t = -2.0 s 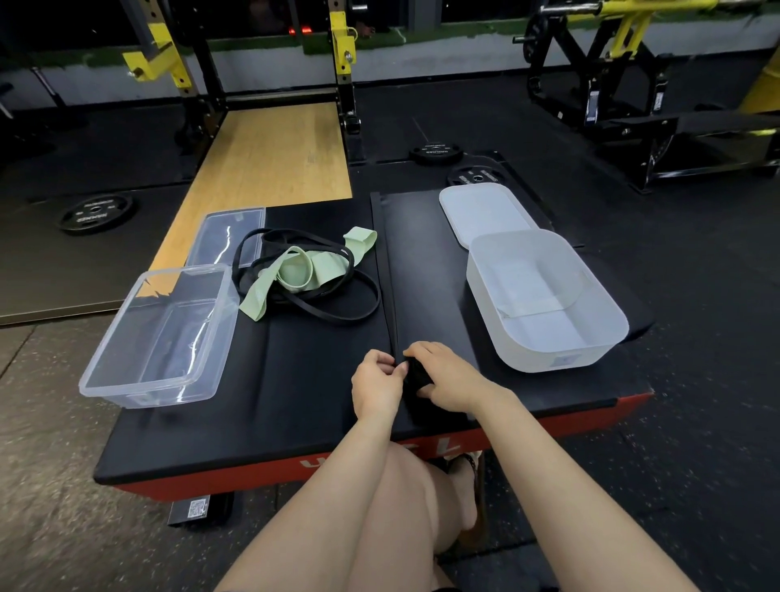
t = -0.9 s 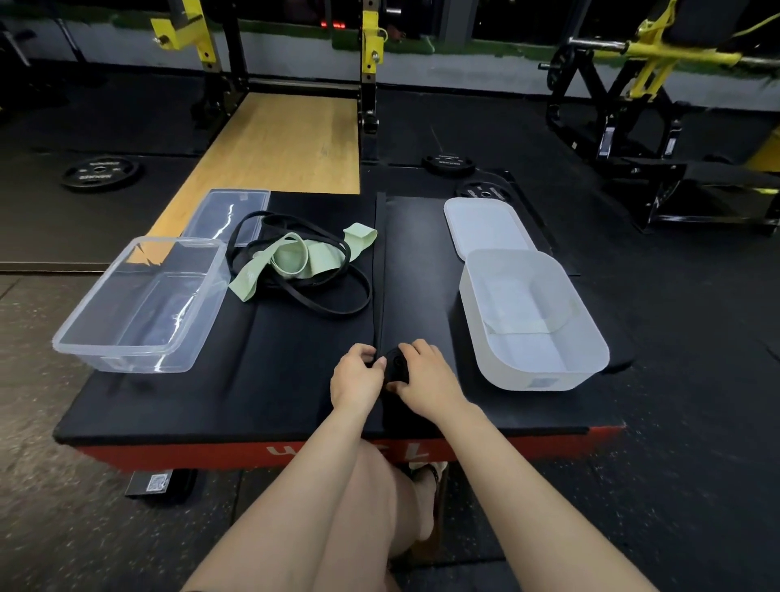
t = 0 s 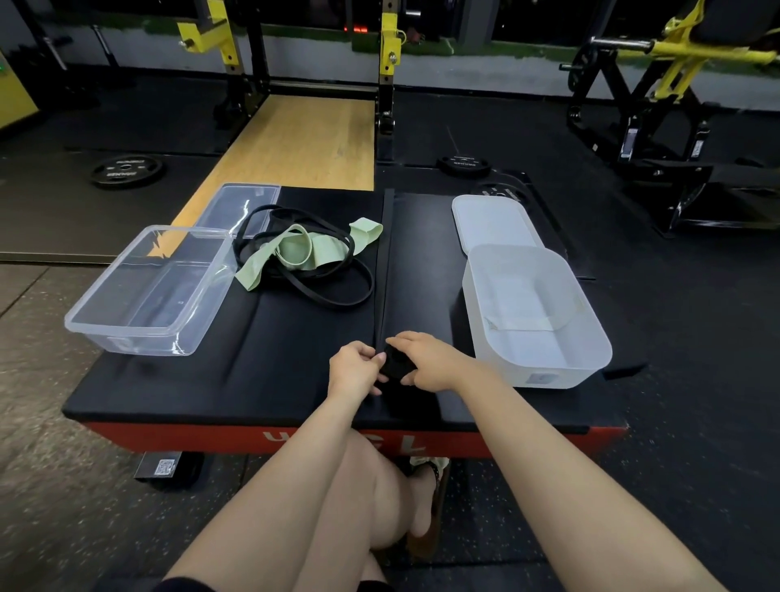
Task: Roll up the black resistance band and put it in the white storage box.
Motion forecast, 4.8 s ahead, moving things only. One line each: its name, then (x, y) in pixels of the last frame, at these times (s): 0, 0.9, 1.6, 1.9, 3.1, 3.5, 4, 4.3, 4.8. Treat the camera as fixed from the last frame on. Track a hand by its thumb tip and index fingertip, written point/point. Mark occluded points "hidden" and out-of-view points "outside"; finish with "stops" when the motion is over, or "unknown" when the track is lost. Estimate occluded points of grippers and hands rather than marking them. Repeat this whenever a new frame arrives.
left hand: (382, 354)/(377, 355) (385, 351)/(374, 341) (380, 352)/(374, 346) (377, 352)/(373, 346) (380, 346)/(373, 342) (382, 350)/(373, 336) stops
right hand: (401, 379)/(387, 333) (381, 362)/(405, 337) (390, 380)/(394, 331) (387, 373)/(409, 317) (388, 375)/(396, 325) (387, 377)/(399, 323) (380, 363)/(407, 330) (382, 367)/(405, 328) (388, 375)/(399, 326)

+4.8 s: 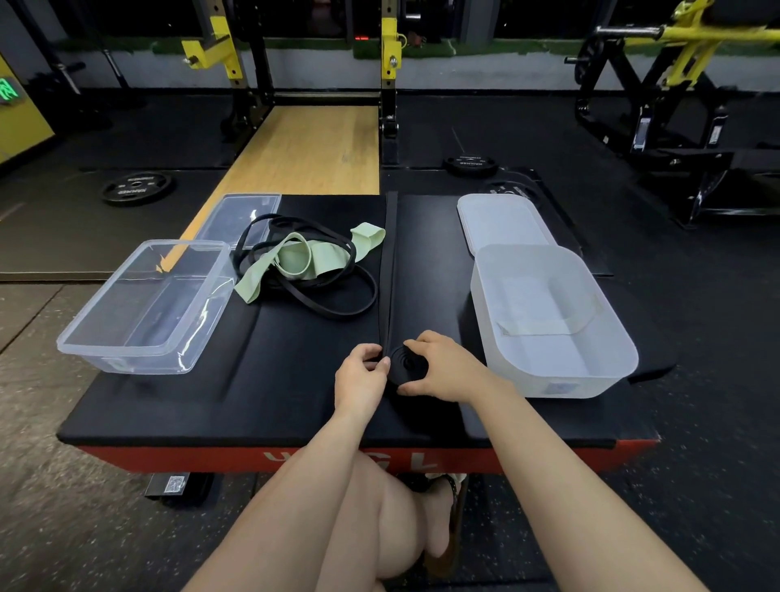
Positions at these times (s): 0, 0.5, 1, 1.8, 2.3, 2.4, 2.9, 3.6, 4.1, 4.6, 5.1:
right hand: (392, 388)/(403, 335) (399, 393)/(397, 336) (394, 394)/(401, 329) (385, 377)/(405, 334) (400, 391)/(394, 335) (399, 392)/(393, 334) (382, 370)/(413, 342) (394, 382)/(398, 331) (399, 389)/(393, 329) (384, 364)/(413, 340) (394, 384)/(400, 332)

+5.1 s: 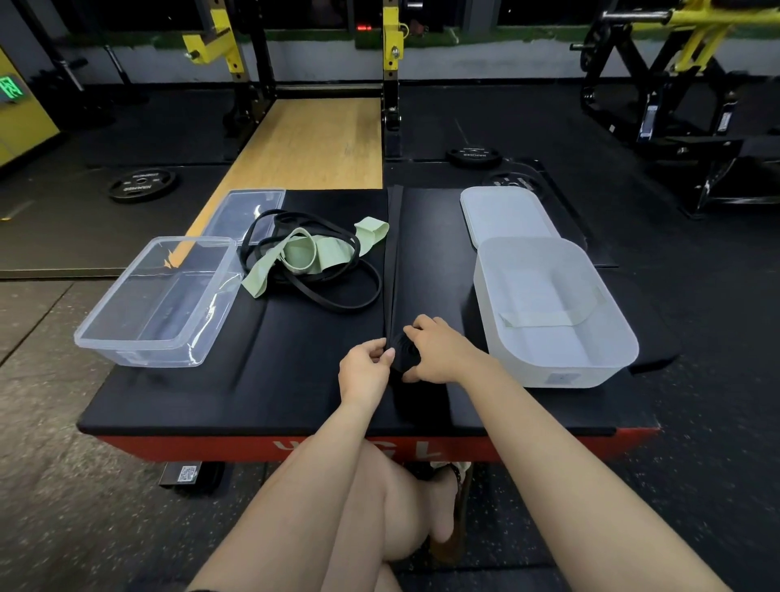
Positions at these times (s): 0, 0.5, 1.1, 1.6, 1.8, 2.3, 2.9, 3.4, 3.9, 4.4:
right hand: (399, 375)/(404, 325) (389, 376)/(415, 323) (392, 364)/(407, 321) (407, 381)/(397, 323) (404, 380)/(397, 321) (390, 357)/(425, 317) (410, 377)/(404, 318) (404, 375)/(429, 316) (396, 356)/(423, 322) (410, 374)/(411, 316)

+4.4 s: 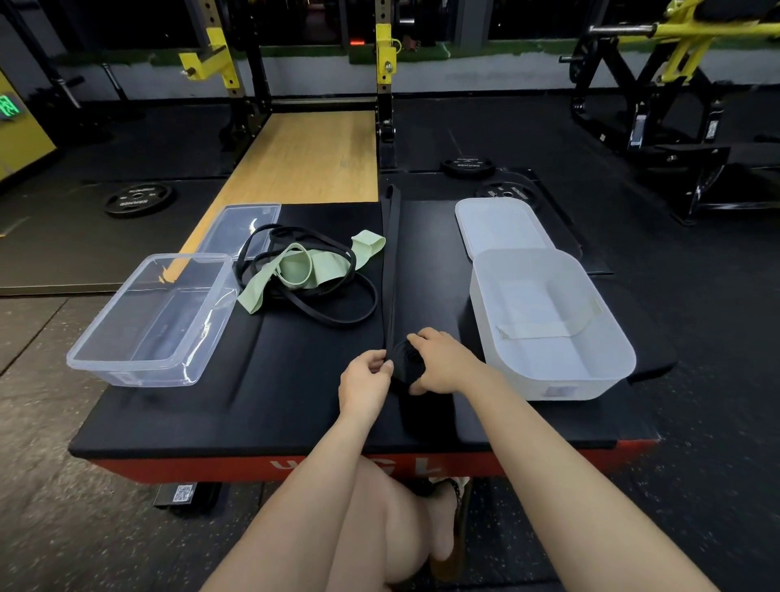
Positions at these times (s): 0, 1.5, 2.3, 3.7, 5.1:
right hand: (408, 390)/(407, 330) (394, 377)/(407, 327) (413, 396)/(400, 328) (401, 391)/(408, 331) (392, 371)/(422, 328)

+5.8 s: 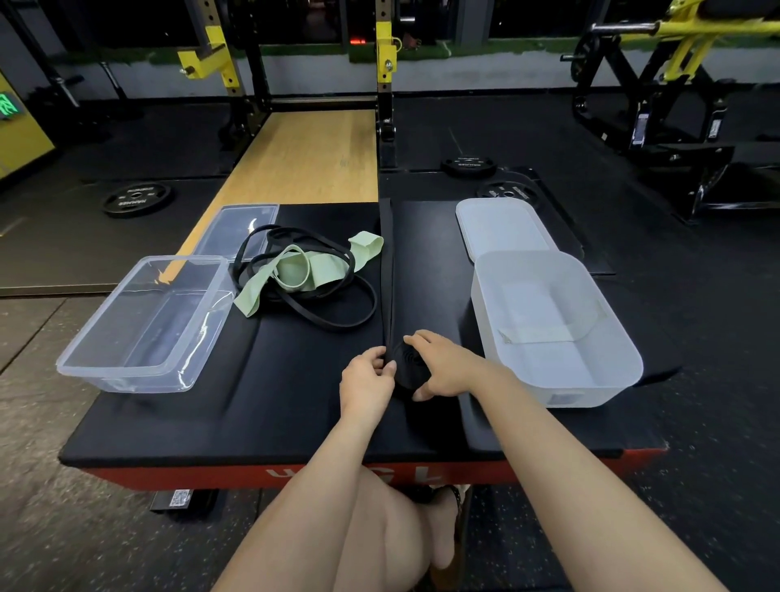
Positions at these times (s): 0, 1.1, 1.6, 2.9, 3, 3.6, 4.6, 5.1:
right hand: (412, 397)/(405, 330) (394, 373)/(418, 328) (409, 398)/(403, 334) (390, 373)/(414, 331) (392, 374)/(413, 332) (400, 390)/(405, 339) (391, 376)/(426, 316) (396, 372)/(424, 329)

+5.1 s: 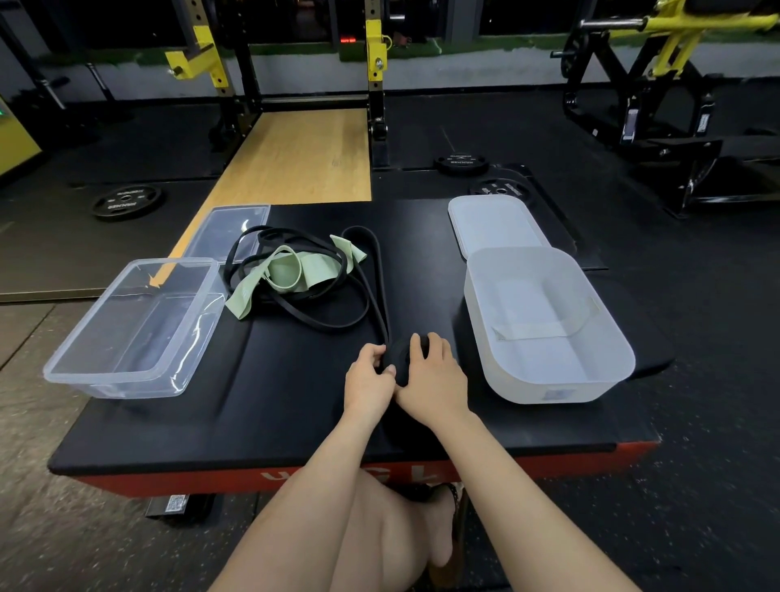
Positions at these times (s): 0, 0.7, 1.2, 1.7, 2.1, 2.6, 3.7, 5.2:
right hand: (390, 372)/(418, 327) (395, 387)/(403, 329) (398, 400)/(399, 335) (386, 372)/(417, 324) (389, 383)/(408, 326) (398, 394)/(400, 331) (387, 392)/(414, 323) (399, 398)/(397, 334)

